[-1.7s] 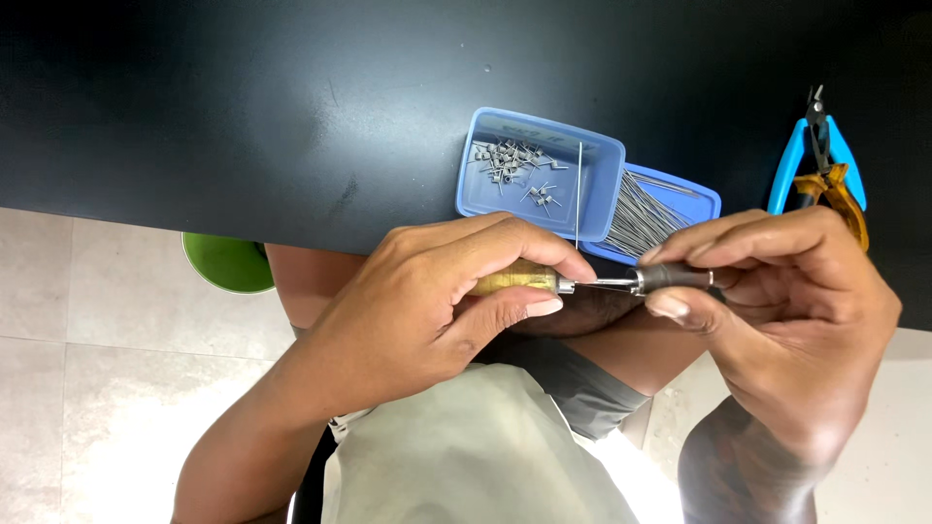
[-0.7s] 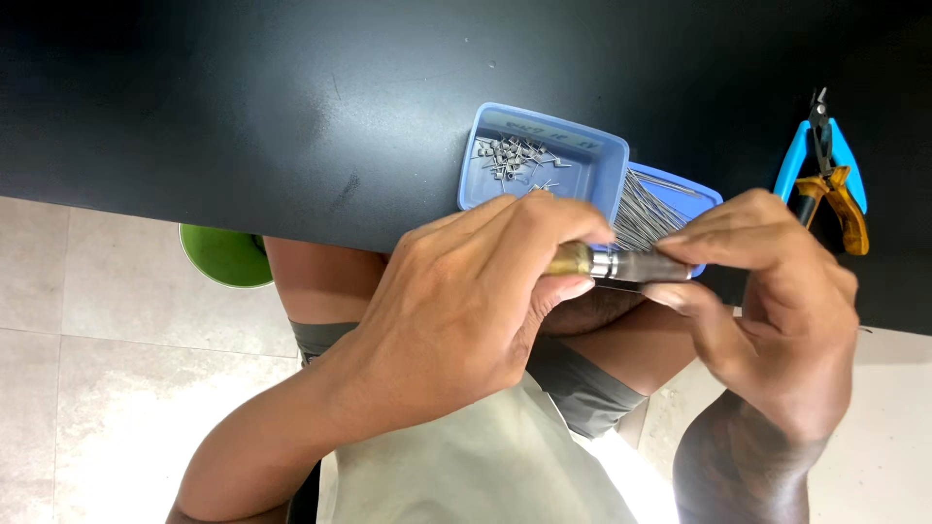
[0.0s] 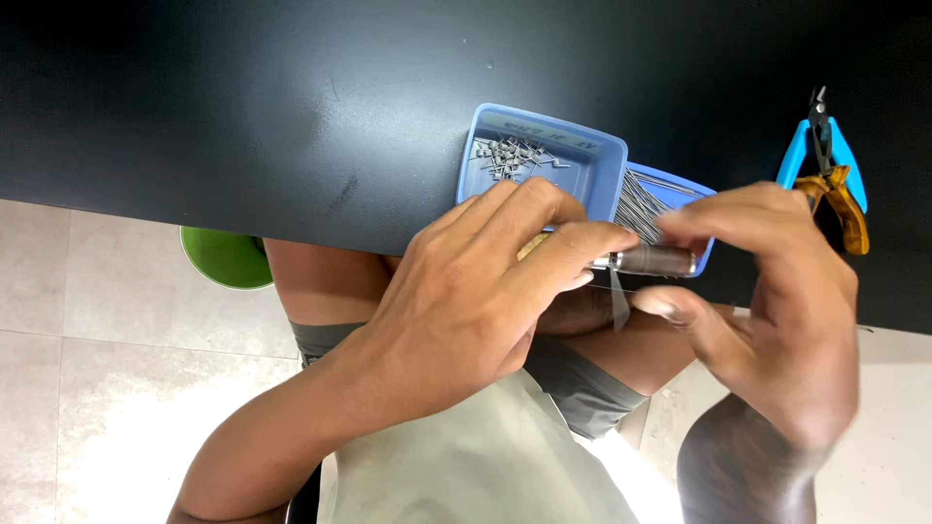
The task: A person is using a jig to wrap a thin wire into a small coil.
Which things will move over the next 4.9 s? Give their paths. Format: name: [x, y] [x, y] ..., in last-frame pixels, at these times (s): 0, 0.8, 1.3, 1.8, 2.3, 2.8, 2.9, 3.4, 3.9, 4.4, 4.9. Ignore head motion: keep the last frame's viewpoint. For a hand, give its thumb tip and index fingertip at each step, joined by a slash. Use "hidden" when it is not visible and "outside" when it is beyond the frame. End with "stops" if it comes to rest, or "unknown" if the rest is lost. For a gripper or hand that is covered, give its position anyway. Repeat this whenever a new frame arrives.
yellow-handled coiling jig: [536, 245] [545, 250] [561, 256] [480, 201] [472, 246] [541, 324] [530, 327] [528, 334] [536, 344] [525, 281] [525, 273]
dark cylindrical winding cap: [654, 261] [661, 266] [659, 264] [742, 214] [760, 229] [778, 244] [789, 283] [778, 257] [768, 231] [757, 205] [648, 274]
thin metal wire: [619, 298] [618, 275] [618, 262] hidden hidden hidden hidden hidden hidden hidden hidden
thin metal wire: hidden hidden hidden hidden hidden [669, 287] [657, 335] [614, 334] [617, 332] [578, 205] [574, 196]
left hand: [558, 243]/[623, 239] [555, 250]/[628, 246] [569, 259]/[580, 251] [521, 161]/[464, 179] [504, 211]/[461, 214] [566, 350]/[592, 335] [577, 348]/[593, 347] [579, 356]/[579, 350] [577, 370]/[598, 366] [554, 295]/[586, 288] [552, 281]/[580, 261]
right hand: [669, 289]/[688, 265] [699, 269]/[673, 289] [652, 273]/[657, 270] [704, 234]/[737, 198] [665, 224]/[679, 225] [695, 275]/[698, 283] [688, 307]/[688, 318] [627, 322]/[633, 333] [622, 324]/[634, 331] [676, 259]/[734, 182] [636, 301]/[706, 257]

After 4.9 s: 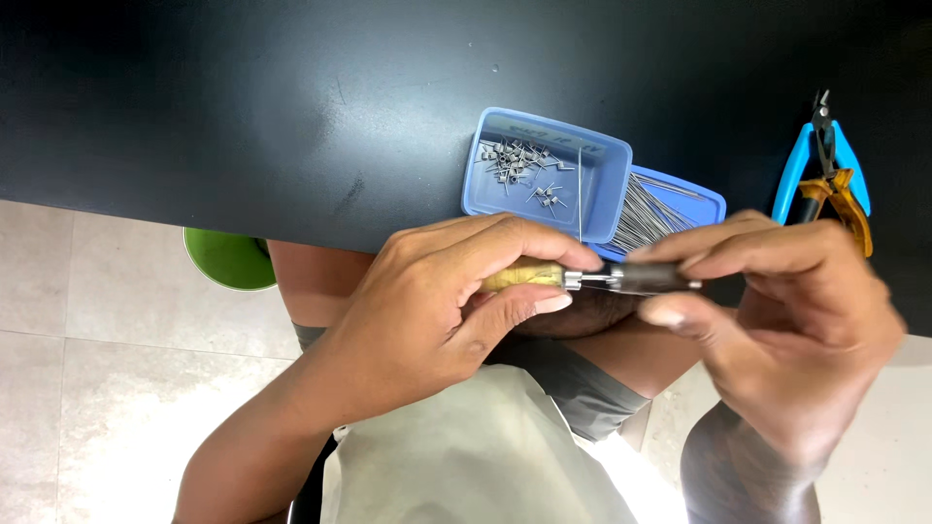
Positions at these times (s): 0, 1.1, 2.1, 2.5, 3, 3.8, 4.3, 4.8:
yellow-handled coiling jig: [530, 277] [543, 263] [541, 252] [543, 259] [563, 256] [466, 225] [558, 322] [531, 349]
dark cylindrical winding cap: [652, 278] [662, 269] [658, 267] [663, 272] [663, 273] [748, 239] [792, 221] [729, 258]
thin metal wire: [580, 201] [614, 319] [615, 293] [615, 284] [626, 270] hidden hidden hidden
left hand: [557, 285]/[585, 265] [567, 246]/[635, 251] [557, 251]/[628, 243] [567, 252]/[632, 250] [592, 279]/[570, 242] [504, 187]/[454, 199] [573, 339]/[591, 322] [593, 367]/[609, 366]
right hand: [640, 305]/[710, 261] [695, 277]/[676, 282] [665, 302]/[679, 246] [691, 305]/[671, 255] [668, 282]/[657, 296] [657, 236]/[680, 225] [708, 234]/[715, 243] [674, 338]/[655, 338]

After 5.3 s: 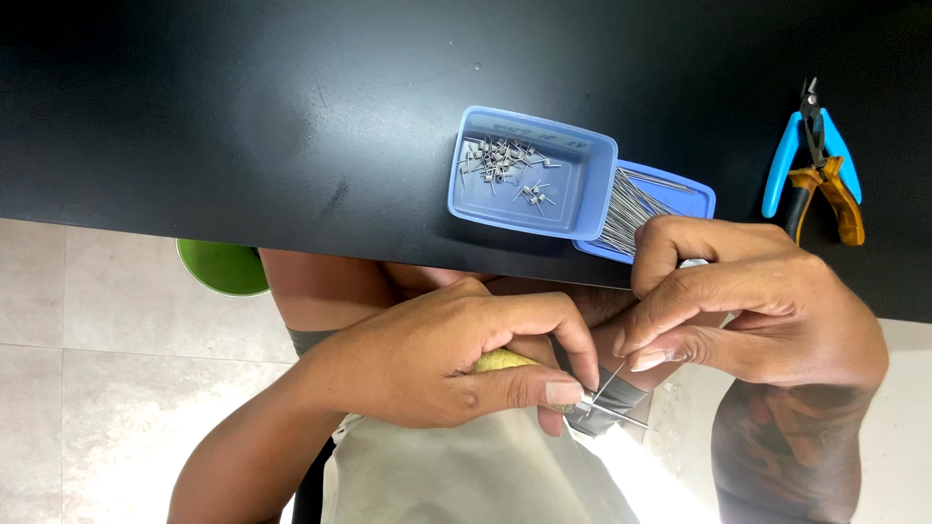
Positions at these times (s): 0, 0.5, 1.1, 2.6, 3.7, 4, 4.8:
yellow-handled coiling jig: [513, 362] [514, 379] [514, 291] [594, 286] [526, 263] [566, 276] [405, 189]
dark cylindrical winding cap: [695, 266] [702, 274] [664, 282] [653, 282] [643, 277] [651, 274] hidden
thin metal wire: [615, 374] [623, 381] [560, 210] hidden [597, 290] [611, 276] hidden
left hand: [576, 390]/[584, 381] [580, 419]/[617, 421] [533, 298]/[568, 287] [579, 269]/[607, 270] [552, 256]/[606, 254] [563, 266]/[583, 269] [451, 143]/[392, 162]
right hand: [644, 344]/[624, 345] [657, 359]/[633, 349] [643, 313]/[694, 258] [669, 297]/[671, 276] [647, 308]/[655, 253] [633, 296]/[651, 264] [673, 226]/[671, 216]

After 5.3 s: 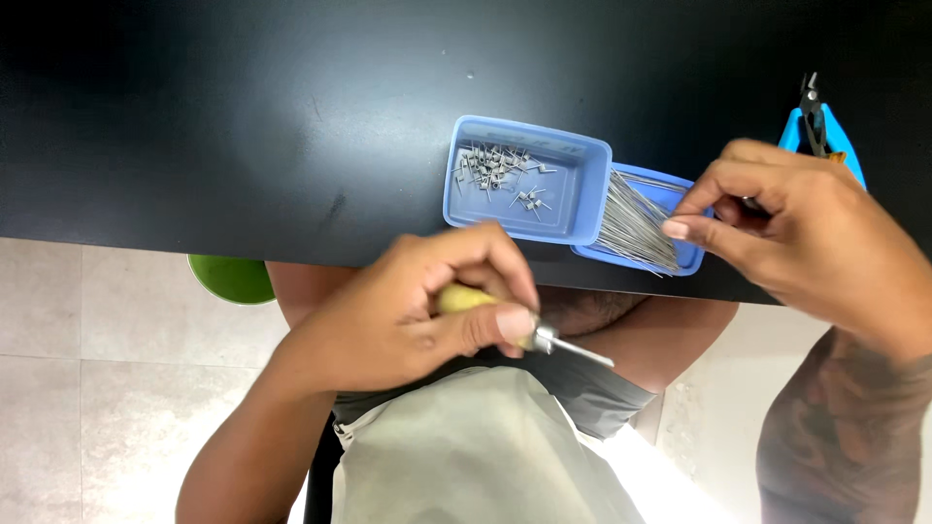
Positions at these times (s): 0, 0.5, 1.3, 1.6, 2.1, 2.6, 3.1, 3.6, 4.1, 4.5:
yellow-handled coiling jig: [499, 316] [514, 349] [521, 360] [513, 378] [510, 335] [506, 290] [524, 298] [553, 288] [568, 284] [537, 276]
dark cylindrical winding cap: hidden hidden hidden hidden hidden [664, 288] [632, 295] [641, 288] [650, 277] [644, 276]
thin metal wire: hidden [625, 361] [608, 343] [602, 363] [578, 291] [550, 207] [565, 235] [594, 271] [624, 307] [610, 300]
left hand: [528, 315]/[523, 301] [565, 369]/[578, 367] [561, 386]/[569, 374] [560, 404]/[595, 405] [565, 402]/[599, 397] [526, 295]/[558, 282] [545, 312]/[572, 276] [559, 287]/[573, 281] [559, 274]/[582, 269] [552, 269]/[592, 265]
right hand: [674, 228]/[682, 228] [647, 338]/[650, 346] [599, 348]/[613, 360] [607, 364]/[623, 372] [621, 360]/[612, 359] [635, 316]/[665, 253] [639, 308]/[679, 285] [646, 314]/[668, 273] [650, 295]/[686, 263] [645, 302]/[676, 266]

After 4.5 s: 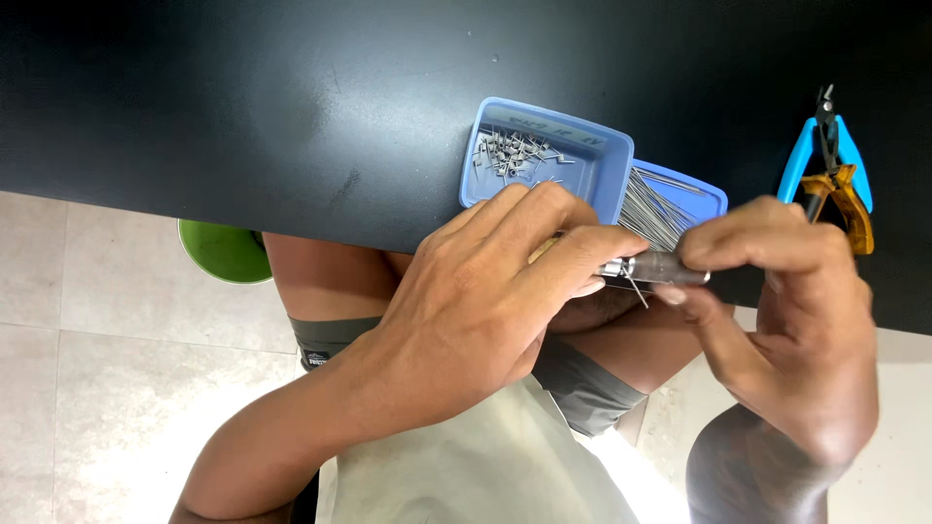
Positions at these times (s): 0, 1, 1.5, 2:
yellow-handled coiling jig: [568, 258] [598, 269] [521, 228] [440, 181]
thin metal wire: [636, 288] [633, 280] [602, 257] hidden
left hand: [584, 252]/[627, 249] [582, 251]/[621, 256] [582, 214]/[506, 202] [486, 138]/[424, 156]
right hand: [668, 294]/[701, 259] [642, 285]/[675, 253] [664, 297]/[696, 260] [663, 228]/[684, 215]

